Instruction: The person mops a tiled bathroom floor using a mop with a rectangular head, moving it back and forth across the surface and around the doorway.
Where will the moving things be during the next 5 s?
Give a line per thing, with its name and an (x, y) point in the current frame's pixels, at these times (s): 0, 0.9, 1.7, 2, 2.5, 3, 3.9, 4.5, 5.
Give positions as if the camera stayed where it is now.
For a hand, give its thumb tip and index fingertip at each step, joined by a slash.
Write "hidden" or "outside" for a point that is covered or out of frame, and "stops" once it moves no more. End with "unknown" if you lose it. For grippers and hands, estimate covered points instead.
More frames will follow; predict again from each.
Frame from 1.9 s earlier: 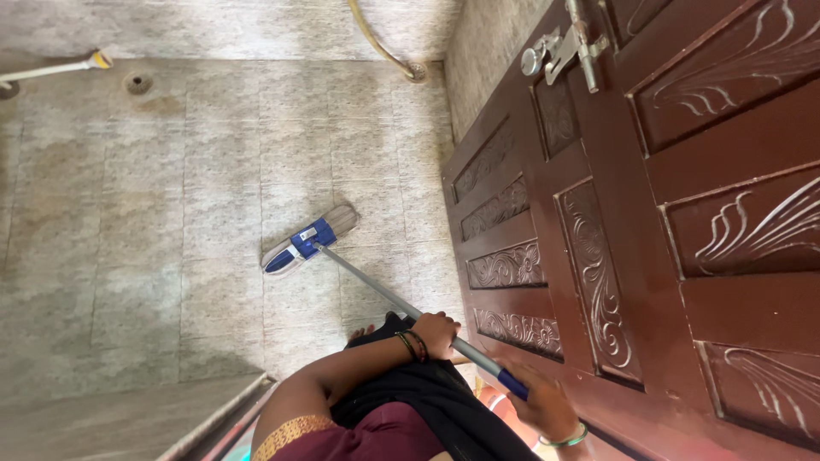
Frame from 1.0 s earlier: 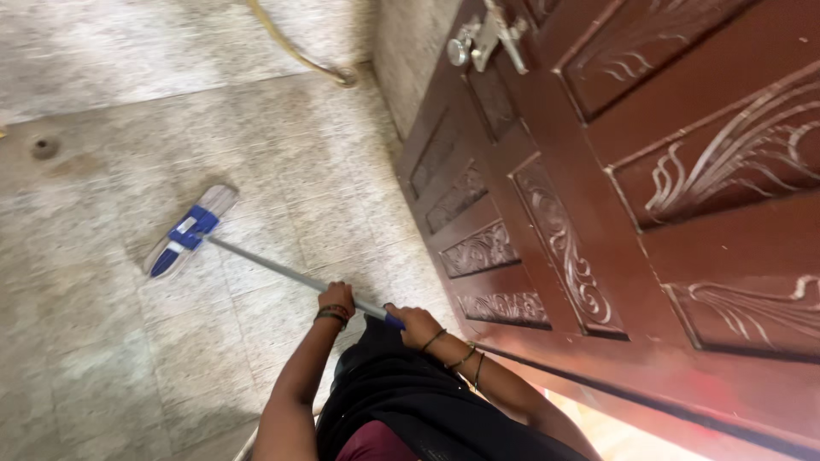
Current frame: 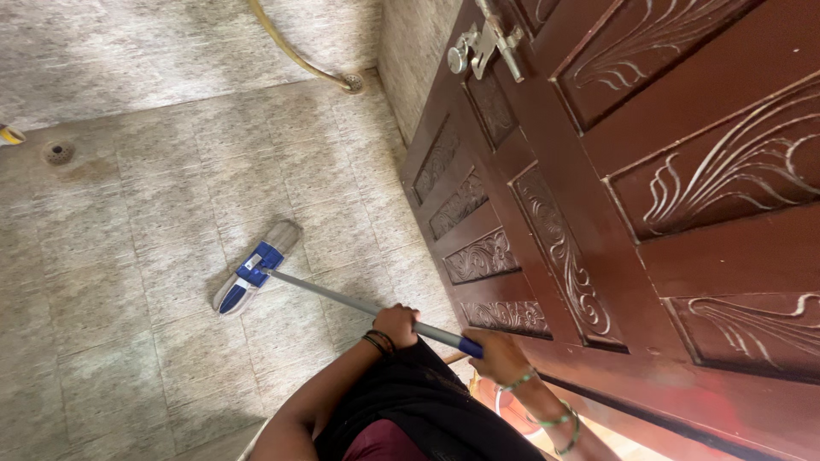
blue flat mop with grey handle: (261, 265) (195, 242) (270, 294) (218, 277) (161, 241) (240, 293) (284, 299) (168, 263) (213, 290)
left hand: (413, 334)/(414, 327) (347, 312)/(343, 302) (429, 360)/(426, 353) (380, 338)/(379, 329) (321, 310)/(325, 303) (395, 347)/(393, 338) (435, 343)/(433, 338) (324, 320)/(327, 315) (385, 329)/(383, 323)
right hand: (471, 359)/(464, 333) (400, 350)/(385, 323) (503, 399)/(480, 372) (432, 370)/(417, 348) (378, 343)/(356, 324) (463, 383)/(446, 362) (503, 359)/(496, 327) (380, 348)/(367, 318) (453, 371)/(433, 338)

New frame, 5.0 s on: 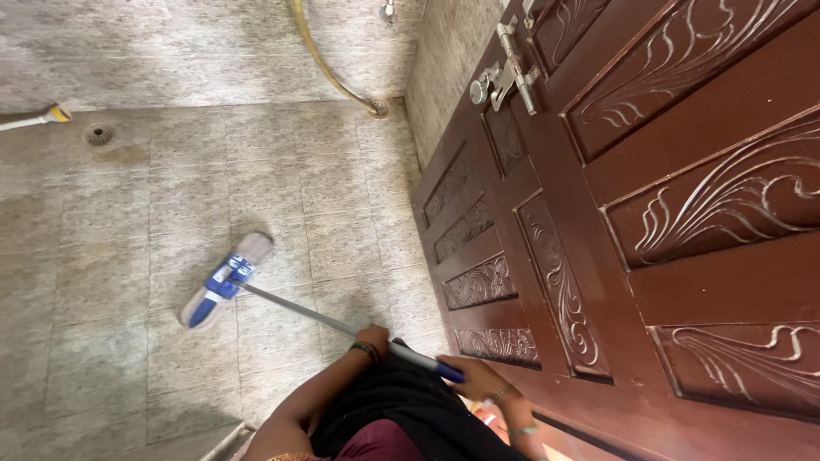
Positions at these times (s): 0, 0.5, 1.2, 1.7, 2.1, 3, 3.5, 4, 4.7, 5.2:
blue flat mop with grey handle: (232, 278) (254, 297) (177, 285) (150, 390) (178, 460) (206, 408) (201, 371) (242, 396) (244, 341) (297, 382)
left hand: (386, 343)/(385, 338) (413, 361)/(409, 353) (317, 319)/(313, 305) (314, 451)/(328, 446) outside outside outside outside outside outside
right hand: (452, 392)/(435, 357) (473, 391)/(463, 365) (351, 371)/(337, 348) outside outside outside (328, 455)/(317, 460) outside (348, 442)/(337, 453) outside

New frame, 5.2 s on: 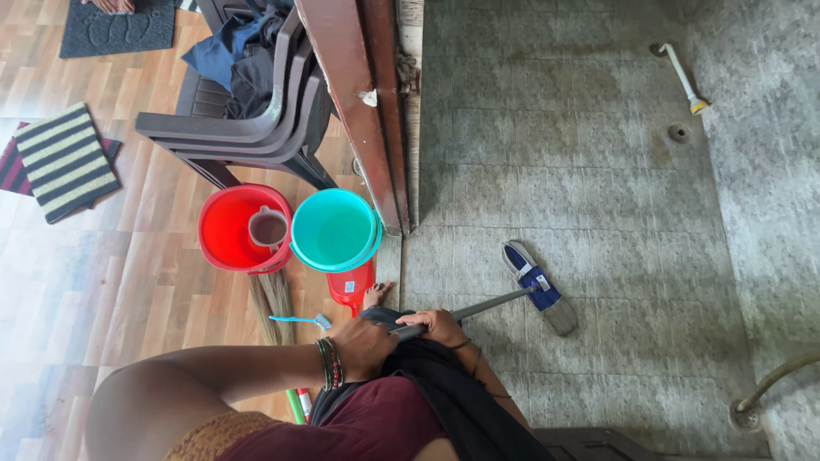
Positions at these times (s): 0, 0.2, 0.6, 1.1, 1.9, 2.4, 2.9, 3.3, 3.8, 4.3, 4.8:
blue flat mop with grey handle: (537, 288) (570, 281) (619, 276) (570, 296) (642, 290) (673, 283) (587, 293) (599, 293) (655, 304) (627, 301) (591, 293)
left hand: (381, 356)/(387, 342) (408, 341)/(411, 329) (507, 320)/(514, 311) (414, 341)/(414, 332) (471, 301)/(479, 295) (503, 307)/(514, 293) (392, 296)/(415, 283) (420, 318)/(433, 310) (494, 328)/(512, 317) (432, 298)/(443, 295) (403, 306)/(415, 299)
right hand: (413, 336)/(401, 320) (436, 319)/(429, 307) (515, 299)/(519, 286) (454, 319)/(454, 303) (482, 306)/(505, 284) (508, 309)/(528, 288) (449, 314)/(470, 289) (458, 316)/(465, 298) (490, 331)/(520, 313) (467, 326)/(493, 308) (435, 309)/(446, 289)

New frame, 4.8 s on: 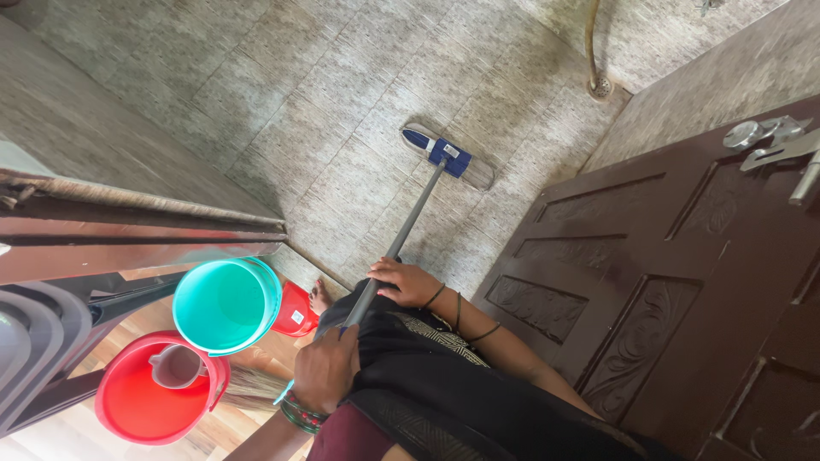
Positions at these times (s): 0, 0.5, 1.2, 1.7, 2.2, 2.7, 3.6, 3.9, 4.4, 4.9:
blue flat mop with grey handle: (447, 159) (503, 109) (528, 105) (468, 142) (486, 124) (519, 91) (482, 149) (496, 118) (495, 92) (458, 161)
left hand: (354, 342)/(355, 326) (425, 270)/(425, 256) (385, 242)/(393, 224) (324, 300)/(327, 281) (357, 268)/(357, 258) (422, 251)/(420, 227) (374, 318)/(375, 299) (387, 278)/(390, 262) (418, 235)/(418, 223) (363, 324)/(369, 297)
right hand: (380, 297)/(369, 275) (429, 250)/(429, 216) (433, 258)/(434, 229) (369, 273)/(358, 245) (386, 262)/(384, 235) (426, 284)/(421, 266) (383, 303)/(370, 295) (392, 273)/(380, 259) (420, 232)/(405, 211) (377, 310)/(363, 295)

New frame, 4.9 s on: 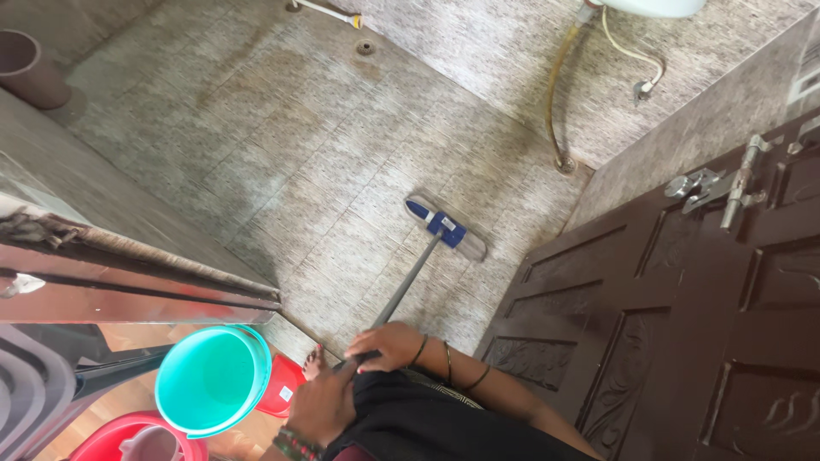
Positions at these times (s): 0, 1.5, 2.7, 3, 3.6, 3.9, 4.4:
blue flat mop with grey handle: (445, 229) (425, 235) (468, 183) (456, 214) (442, 215) (449, 217) (484, 186)
left hand: (350, 385)/(358, 358) (333, 383)/(340, 357) (395, 327)/(398, 305) (352, 362)/(356, 337) (351, 366)/(350, 354) (457, 287)/(462, 276) (566, 343)/(579, 326)
right hand: (365, 372)/(352, 357) (352, 361)/(341, 344) (403, 314)/(399, 283) (376, 335)/(366, 317) (371, 351)/(361, 330) (428, 321)/(422, 292) (520, 330)/(538, 313)

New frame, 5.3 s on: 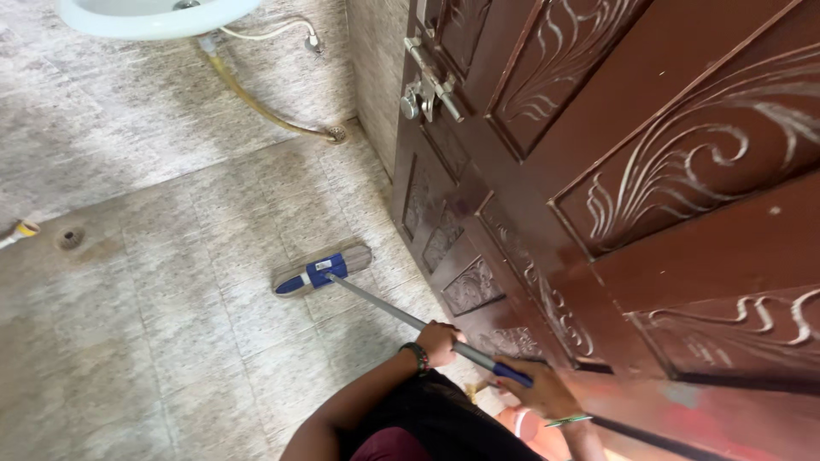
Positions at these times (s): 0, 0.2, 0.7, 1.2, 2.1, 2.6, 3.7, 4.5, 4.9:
blue flat mop with grey handle: (327, 270) (330, 271) (288, 259) (235, 196) (274, 252) (318, 283) (278, 253) (289, 271) (282, 288)
left hand: (451, 353)/(460, 347) (444, 350)/(460, 343) (421, 338)/(437, 332) (341, 287)/(349, 285) (392, 350)/(393, 341) (434, 393)/(431, 384) (388, 377)/(387, 366) (377, 365)/(376, 357) (382, 365)/(379, 355)
right hand: (498, 380)/(493, 351) (493, 384)/(483, 363) (462, 372)/(451, 360) (360, 310)/(353, 298) (455, 409)/(430, 382) (500, 460)/(486, 431) (436, 452)/(429, 418) (431, 452)/(441, 436) (429, 450)/(435, 421)

